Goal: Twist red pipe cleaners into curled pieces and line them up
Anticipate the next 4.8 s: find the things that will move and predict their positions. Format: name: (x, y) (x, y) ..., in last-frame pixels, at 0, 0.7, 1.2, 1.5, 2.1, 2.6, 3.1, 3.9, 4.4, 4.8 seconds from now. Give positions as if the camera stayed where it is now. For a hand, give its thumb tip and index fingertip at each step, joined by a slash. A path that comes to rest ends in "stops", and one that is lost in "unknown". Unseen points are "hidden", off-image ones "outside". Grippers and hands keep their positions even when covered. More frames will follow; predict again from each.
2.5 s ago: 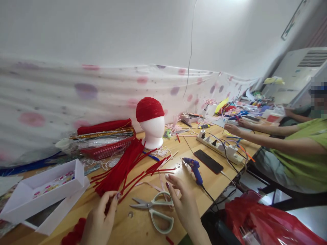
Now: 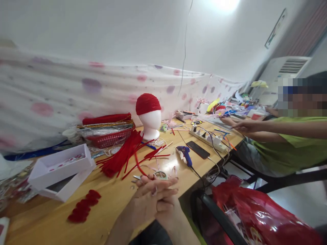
red pipe cleaner: (139, 168) (169, 147) (163, 144) (139, 161) (115, 185) (133, 182) (130, 164) (127, 167) (121, 154) (120, 150)
thin pink ribbon: (159, 171) (159, 171) (158, 165) (156, 160) (153, 160) (141, 181) (142, 179) (150, 171) (145, 162) (141, 155)
left hand: (153, 183)/(166, 188) (136, 169)/(140, 167) (143, 161)/(144, 166) (131, 161)/(131, 167) (122, 169)/(125, 173) (129, 168)/(132, 169) (131, 163)/(133, 172) (132, 165)/(134, 168) (123, 154)/(124, 150) (118, 141)/(118, 142)
right hand: (156, 175)/(143, 181) (184, 159)/(178, 160) (164, 158)/(164, 155) (136, 161)/(140, 166) (122, 174)/(123, 174) (144, 168)/(147, 172) (143, 154)/(144, 165) (151, 163)/(147, 163) (131, 153)/(130, 157) (127, 135)/(130, 141)

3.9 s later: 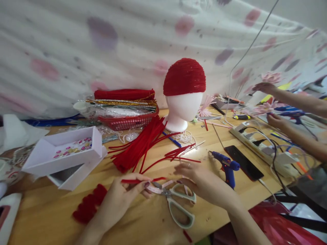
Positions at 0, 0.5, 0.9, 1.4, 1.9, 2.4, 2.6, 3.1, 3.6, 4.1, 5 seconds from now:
red pipe cleaner: (143, 181) (136, 162) (135, 158) (133, 153) (135, 151) (136, 151) (135, 151) (131, 153) (134, 157) stops
thin pink ribbon: (171, 183) (167, 176) (163, 173) (165, 177) (174, 181) (175, 183) (175, 183) (165, 178) (174, 187) (172, 186) (162, 180)
left hand: (150, 181)/(152, 183) (139, 165)/(140, 157) (132, 148)/(132, 147) (127, 151)/(132, 141) (127, 151)/(132, 143) (129, 151)/(131, 146) (127, 150)/(130, 148) (117, 144)/(118, 140) (122, 148)/(126, 144) (118, 148)/(121, 142) (118, 146)/(110, 139)
right hand: (177, 180)/(170, 177) (151, 164)/(148, 167) (149, 144)/(152, 154) (140, 153)/(148, 162) (143, 149)/(149, 158) (144, 152)/(150, 160) (144, 153)/(152, 162) (141, 162)/(136, 156) (136, 163)/(133, 161) (136, 161)/(129, 162) (136, 165)/(137, 161)

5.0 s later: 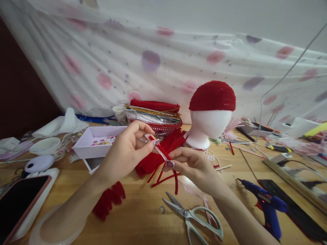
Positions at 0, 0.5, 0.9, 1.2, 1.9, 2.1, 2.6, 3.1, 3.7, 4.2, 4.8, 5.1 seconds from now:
red pipe cleaner: (166, 155) (163, 151) (166, 152) (170, 158) (166, 154) (168, 153) (167, 152) (163, 151) stops
thin pink ribbon: (193, 188) (212, 204) (203, 192) (210, 197) (229, 217) (233, 222) (234, 226) (228, 223) (227, 222) (219, 213) (216, 211) (214, 210)
left hand: (156, 142)/(151, 134) (155, 144)/(153, 138) (160, 146)/(154, 140) (162, 150)/(154, 140) (162, 151)/(153, 136) (166, 149)/(155, 133) (163, 144)/(158, 140) (156, 144)/(156, 137) (162, 142)/(158, 140) (163, 141)/(159, 139) (160, 140)/(156, 139) (159, 140)/(155, 139)
right hand: (168, 163)/(167, 161) (172, 155)/(166, 154) (171, 161)/(178, 162) (180, 161)/(175, 166) (171, 157)/(171, 167) (173, 157)/(172, 168) (172, 159)/(173, 167) (168, 157)/(170, 153) (171, 155)/(165, 167) (171, 154)/(165, 163) (172, 153)/(168, 167) (171, 153)/(166, 161)

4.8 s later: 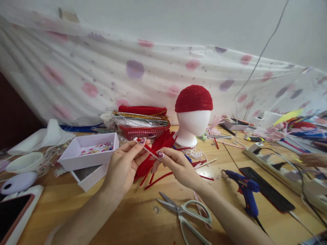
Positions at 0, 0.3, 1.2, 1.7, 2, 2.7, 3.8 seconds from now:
red pipe cleaner: (152, 150) (151, 150) (151, 151) (151, 151) (151, 151) (151, 151) (165, 138)
thin pink ribbon: (196, 197) (195, 197) (194, 196) (194, 196) (193, 196) (193, 197) (172, 160)
left hand: (146, 142)/(143, 142) (145, 142)/(142, 142) (147, 142)/(143, 143) (147, 142)/(144, 142) (146, 142)/(143, 143) (147, 143)/(144, 144) (150, 144)/(149, 145)
right hand: (158, 153)/(156, 166) (157, 153)/(153, 161) (155, 154)/(152, 160) (155, 154)/(154, 163) (155, 154)/(154, 162) (155, 153)/(155, 162) (175, 142)/(169, 141)

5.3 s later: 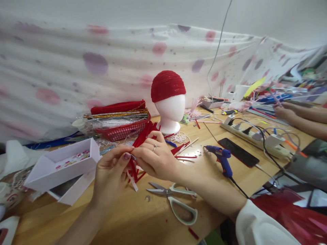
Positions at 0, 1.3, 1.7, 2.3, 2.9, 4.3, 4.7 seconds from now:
red pipe cleaner: (133, 163) (125, 156) (134, 170) (149, 223) (159, 202) hidden hidden
thin pink ribbon: (133, 182) (134, 183) (137, 169) (158, 171) stops
left hand: (131, 153)/(128, 150) (119, 146)/(117, 146) (128, 160)/(125, 157) (144, 229)/(140, 213) (156, 206)/(157, 198) unknown
right hand: (135, 154)/(132, 157) (129, 162)/(130, 168) (142, 178)/(144, 186) (157, 221)/(164, 227) (169, 200)/(164, 201) (229, 137)/(246, 128) (224, 136)/(247, 125)

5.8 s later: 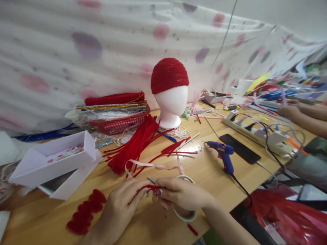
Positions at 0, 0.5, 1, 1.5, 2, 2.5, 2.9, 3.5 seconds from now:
red pipe cleaner: (152, 187) (152, 180) (151, 179) (151, 179) (153, 184) (142, 193) (132, 202) hidden
left hand: (143, 187)/(150, 183) (140, 180)/(146, 176) (138, 178)/(144, 179) (139, 181)/(145, 178) (141, 184)/(146, 184) (141, 189)/(140, 202) (144, 195)/(143, 205) (153, 195)/(155, 208)
right hand: (157, 191)/(157, 199) (149, 181)/(148, 189) (148, 179)/(149, 184) (148, 181)/(148, 186) (149, 182)/(149, 192) (150, 192)/(156, 200) (151, 199)/(152, 206) (160, 200)/(166, 211)

